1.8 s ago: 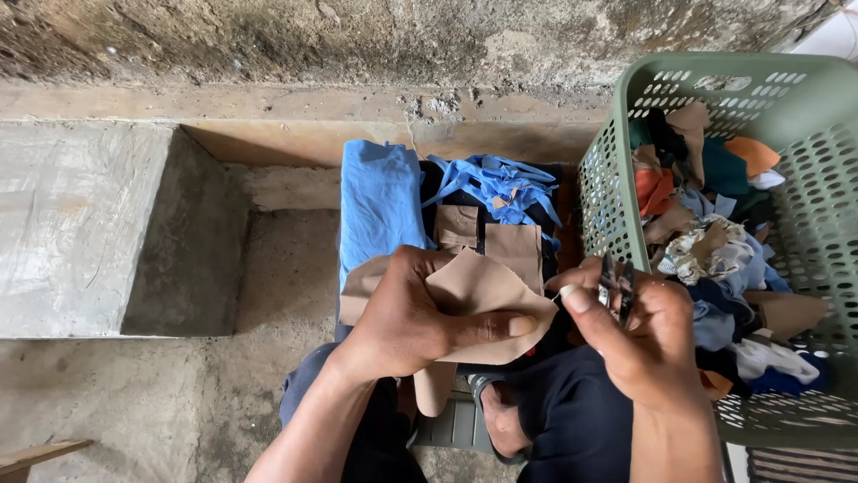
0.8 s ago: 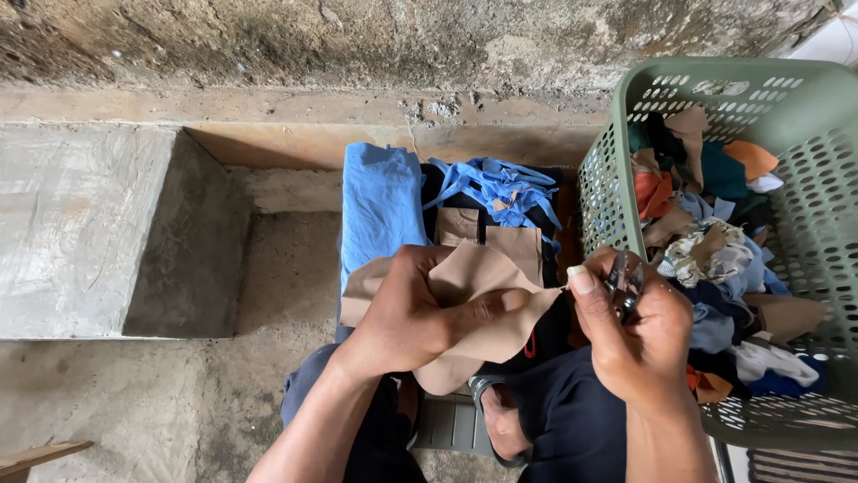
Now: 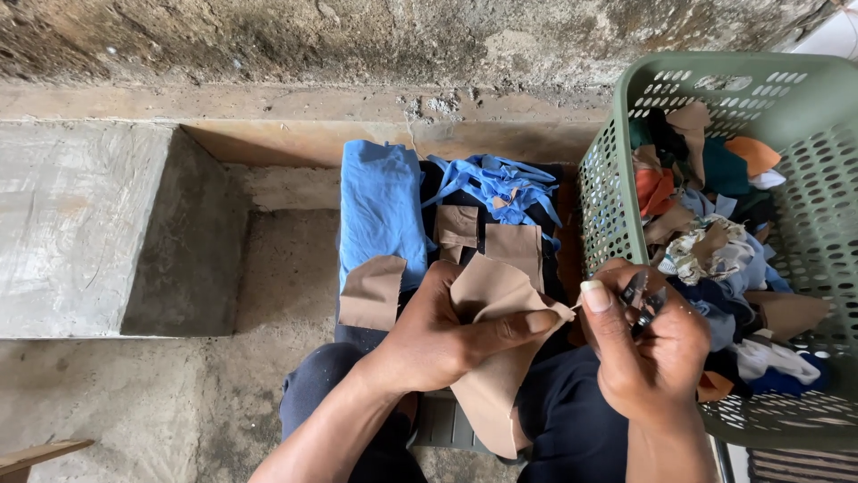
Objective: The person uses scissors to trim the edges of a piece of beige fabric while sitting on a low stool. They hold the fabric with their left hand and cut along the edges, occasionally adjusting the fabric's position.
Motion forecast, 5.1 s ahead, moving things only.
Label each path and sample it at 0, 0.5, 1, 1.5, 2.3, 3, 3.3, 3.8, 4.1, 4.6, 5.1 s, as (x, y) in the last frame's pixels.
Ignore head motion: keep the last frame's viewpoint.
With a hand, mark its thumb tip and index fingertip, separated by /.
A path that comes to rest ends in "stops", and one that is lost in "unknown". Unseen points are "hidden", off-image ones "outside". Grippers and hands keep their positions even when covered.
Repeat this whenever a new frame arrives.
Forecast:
long beige fabric piece: (493, 322) (495, 323) (487, 313) (490, 314) (493, 310) (498, 310) (494, 308) stops
small metal snip scissors: (642, 302) (645, 302) (635, 305) (639, 307) (635, 310) (636, 312) (657, 300) (626, 311) (626, 312) (628, 312) (624, 295)
left hand: (553, 318)/(566, 287) (549, 320)/(517, 348) (542, 307)/(465, 336) (547, 311)/(465, 333) (543, 311)/(476, 333) (543, 316)/(481, 339) (542, 311)/(503, 336) (541, 294)/(471, 331) (542, 296)/(476, 336) (543, 296)/(475, 333) (540, 300)/(493, 331)
right hand: (592, 291)/(586, 299) (593, 284)/(589, 301) (584, 296)/(570, 288) (587, 290)/(589, 300) (584, 291)/(579, 291) (591, 282)/(590, 292) (608, 281)/(599, 281) (572, 287)/(570, 275) (574, 284)/(572, 280) (583, 278)/(578, 281) (583, 277)/(584, 295)

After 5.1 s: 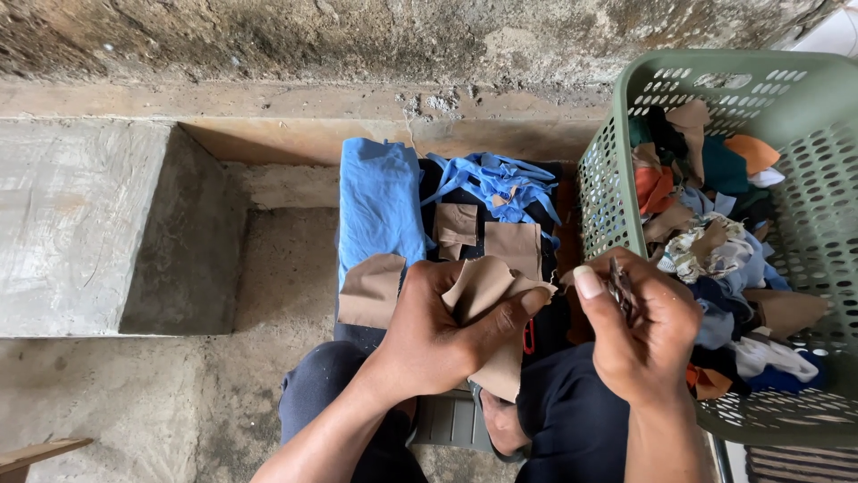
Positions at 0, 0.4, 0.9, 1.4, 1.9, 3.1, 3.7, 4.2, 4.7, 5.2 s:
long beige fabric piece: (489, 301) (496, 303) (498, 303) (490, 311) (474, 297) (473, 323) stops
small metal snip scissors: (623, 293) (624, 294) (666, 287) (618, 299) (599, 305) (584, 353) stops
left hand: (539, 297)/(493, 329) (540, 306)/(470, 329) (546, 305)/(498, 340) (537, 307)/(470, 337) (525, 299)/(507, 326) (538, 351)/(548, 339) (538, 357)/(551, 340) (543, 351)/(553, 338) stops
right hand: (582, 275)/(583, 293) (563, 284)/(567, 295) (606, 263)/(601, 297) (557, 303)/(560, 293) (621, 306)/(568, 247) (587, 351)/(602, 317) (581, 349)/(585, 321) (579, 359)/(592, 325) (580, 359)/(580, 318) (579, 357)/(578, 326)

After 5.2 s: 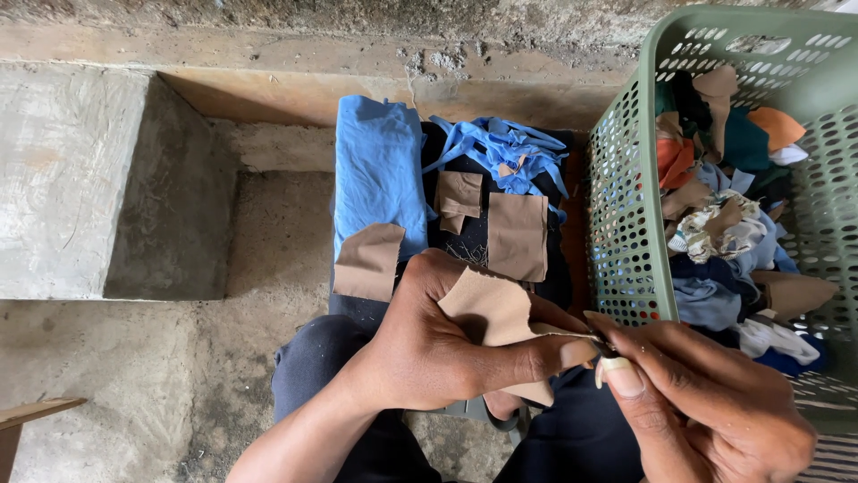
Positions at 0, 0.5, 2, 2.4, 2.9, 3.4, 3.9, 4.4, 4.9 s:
small metal snip scissors: (606, 347) (604, 345) (609, 331) (603, 326) stops
left hand: (580, 356)/(589, 339) (580, 352)/(587, 336) (567, 318)/(566, 332) (572, 325)/(579, 320) (569, 333)/(532, 361) (573, 329)/(556, 348) (569, 336)/(578, 326) (571, 335)/(560, 331) (571, 337)/(572, 321)
right hand: (606, 351)/(606, 315) (605, 351)/(608, 320) (616, 338)/(612, 288) (614, 333)/(612, 307) (607, 331)/(600, 310) (606, 330)/(598, 313) (612, 330)/(597, 325) (612, 328)/(596, 333) (608, 335)/(616, 304)

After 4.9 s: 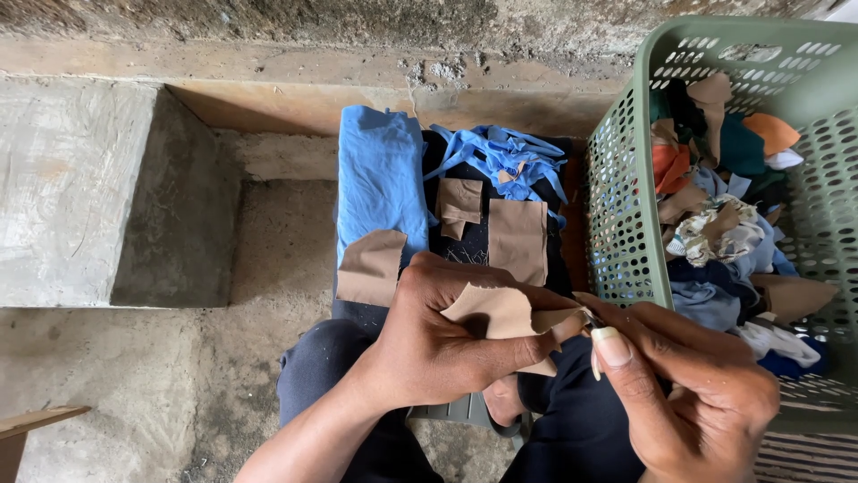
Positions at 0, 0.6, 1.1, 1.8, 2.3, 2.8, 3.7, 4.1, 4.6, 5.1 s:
small metal snip scissors: (594, 323) (593, 323) (593, 324) (592, 325) (592, 325) (602, 308) hidden hidden hidden hidden
left hand: (565, 333)/(566, 317) (563, 337)/(567, 317) (565, 336)/(555, 332) (572, 338)/(583, 314) (572, 342)/(584, 318) (562, 311)/(481, 350) (566, 313)/(502, 355) (566, 315)/(488, 350) (566, 311)/(487, 346) (570, 317)/(485, 348)
right hand: (603, 333)/(610, 302) (601, 328)/(597, 306) (604, 329)/(597, 307) (601, 332)/(587, 303) (602, 331)/(590, 309) (616, 329)/(609, 291) (605, 320)/(598, 369) (605, 316)/(604, 382) (601, 315)/(607, 384) (599, 313)/(613, 379)

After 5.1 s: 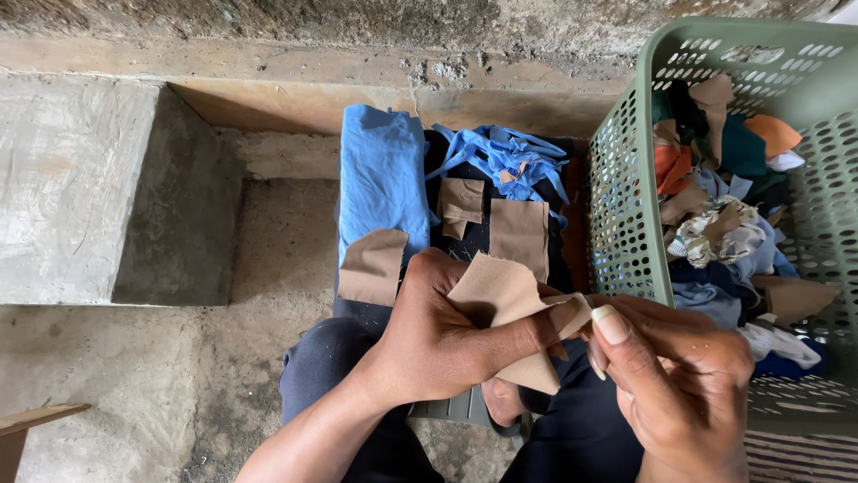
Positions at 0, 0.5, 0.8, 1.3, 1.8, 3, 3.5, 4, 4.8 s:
long beige fabric piece: (507, 301) (519, 303) (523, 297) (498, 276) (511, 283) (534, 318) (534, 315) (523, 303) (467, 256)
small metal snip scissors: hidden (635, 311) (661, 302) (632, 337) (658, 306) (686, 279) (664, 289) (644, 287) (765, 276)
left hand: (575, 315)/(490, 345) (561, 287)/(527, 330) (569, 293)/(499, 336) (541, 269)/(501, 304) (557, 279)/(563, 264) (562, 265)/(475, 323) (556, 265)/(489, 317) (538, 255)/(537, 242) (448, 206)/(449, 213)
right hand: (603, 312)/(616, 377) (591, 321)/(602, 285) (611, 291)/(608, 319) (566, 351)/(581, 336) (589, 300)/(593, 274) (638, 272)/(613, 260) (610, 262)/(602, 303) (593, 282)/(589, 258) (700, 241)/(667, 281)

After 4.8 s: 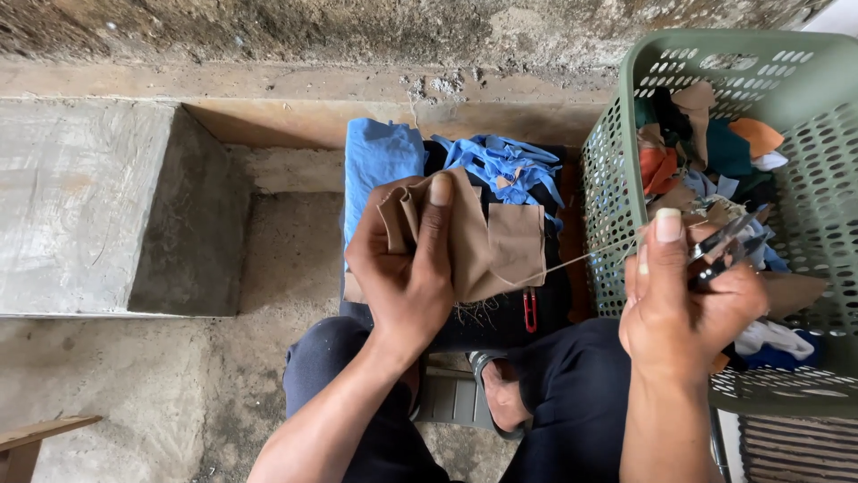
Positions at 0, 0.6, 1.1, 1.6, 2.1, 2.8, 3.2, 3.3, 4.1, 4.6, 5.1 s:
long beige fabric piece: (459, 235) (384, 204) (435, 229) (457, 250) (484, 275) (534, 314) (495, 237) (479, 226) (456, 214) (471, 233) (453, 231)
small metal snip scissors: (724, 248) (737, 222) (581, 286) (564, 296) (583, 283) (613, 281) (630, 273) (632, 272) (647, 291) (645, 275) (580, 282)
left hand: (440, 191)/(442, 198) (341, 153)/(337, 224) (397, 175)/(395, 228) (434, 187)/(423, 229) (501, 310)/(514, 287) (535, 266)/(586, 291) (528, 272)/(533, 242) (513, 251)/(516, 229) (522, 270)/(509, 206) (536, 278)/(515, 229) (532, 271)/(506, 249)
right hand: (665, 220)/(642, 259) (693, 189)/(697, 211) (514, 312)/(524, 252) (504, 303)/(527, 314) (582, 256)/(552, 239) (565, 276)/(565, 233) (560, 279)/(581, 220) (554, 284)/(581, 221) (563, 292)/(578, 270) (620, 301)/(620, 276) (592, 294)/(585, 265)

